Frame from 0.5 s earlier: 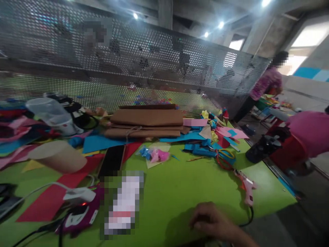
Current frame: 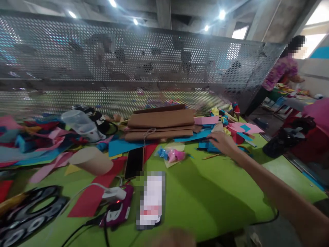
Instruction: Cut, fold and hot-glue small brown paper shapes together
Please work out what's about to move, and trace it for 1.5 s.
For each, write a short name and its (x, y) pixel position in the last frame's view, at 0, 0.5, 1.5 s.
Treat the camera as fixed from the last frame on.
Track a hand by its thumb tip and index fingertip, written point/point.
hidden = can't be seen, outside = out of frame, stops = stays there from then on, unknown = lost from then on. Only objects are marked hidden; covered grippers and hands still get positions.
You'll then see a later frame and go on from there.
right hand: (211, 140)/(207, 139) (199, 132)/(199, 130) (215, 174)/(213, 164)

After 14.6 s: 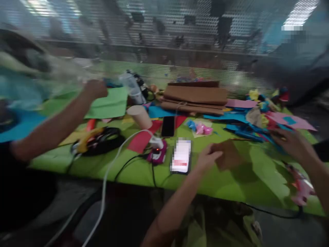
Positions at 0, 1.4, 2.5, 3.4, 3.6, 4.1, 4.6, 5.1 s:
small brown paper piece: (227, 155) (219, 155) (219, 153) (223, 160) stops
yellow pencil: (238, 139) (238, 139) hidden (259, 154) (251, 151) (245, 148) stops
left hand: (222, 154)/(220, 149) (213, 150)/(214, 150) (217, 143)/(216, 146) (223, 172)/(226, 161) (226, 174)/(227, 162) (225, 171)/(226, 161) (224, 170)/(223, 158) (223, 169)/(223, 158)
right hand: (265, 134)/(260, 133) (233, 148)/(221, 148) unknown

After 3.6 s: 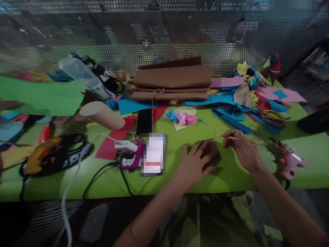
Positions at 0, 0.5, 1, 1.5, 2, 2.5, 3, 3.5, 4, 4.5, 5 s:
yellow pencil: (241, 139) (232, 136) (230, 137) (231, 138) (232, 138) (233, 139) (233, 141) (233, 142) (231, 137) (231, 138) (232, 140)
left hand: (214, 167)/(215, 153) (213, 164)/(214, 152) (211, 162)/(211, 149) (211, 162)/(211, 149) (211, 161)/(210, 149) (207, 158)/(209, 148) stops
right hand: (237, 132)/(227, 137) (219, 134)/(222, 136) (218, 135)/(222, 138) (220, 137)/(223, 140) (221, 137)/(224, 142) (222, 142)/(226, 145) (223, 146)/(227, 149) (224, 149)/(229, 151) (218, 136)/(220, 139) (218, 137)/(221, 140) (220, 142)/(223, 145)

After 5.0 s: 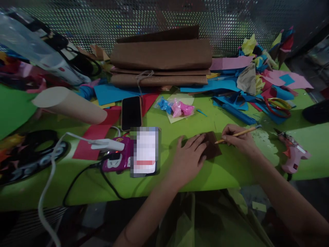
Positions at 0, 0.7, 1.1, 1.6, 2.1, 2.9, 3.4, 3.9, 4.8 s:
left hand: (205, 155)/(208, 143) (204, 155)/(207, 145) (205, 155)/(206, 148) stops
right hand: (221, 136)/(225, 140) (225, 145)/(229, 147) (220, 132)/(220, 134) (218, 132)/(220, 133) (221, 135)/(223, 137) (225, 146)/(227, 148) (219, 132)/(220, 133) (218, 133)/(220, 135) (222, 141)/(224, 144)

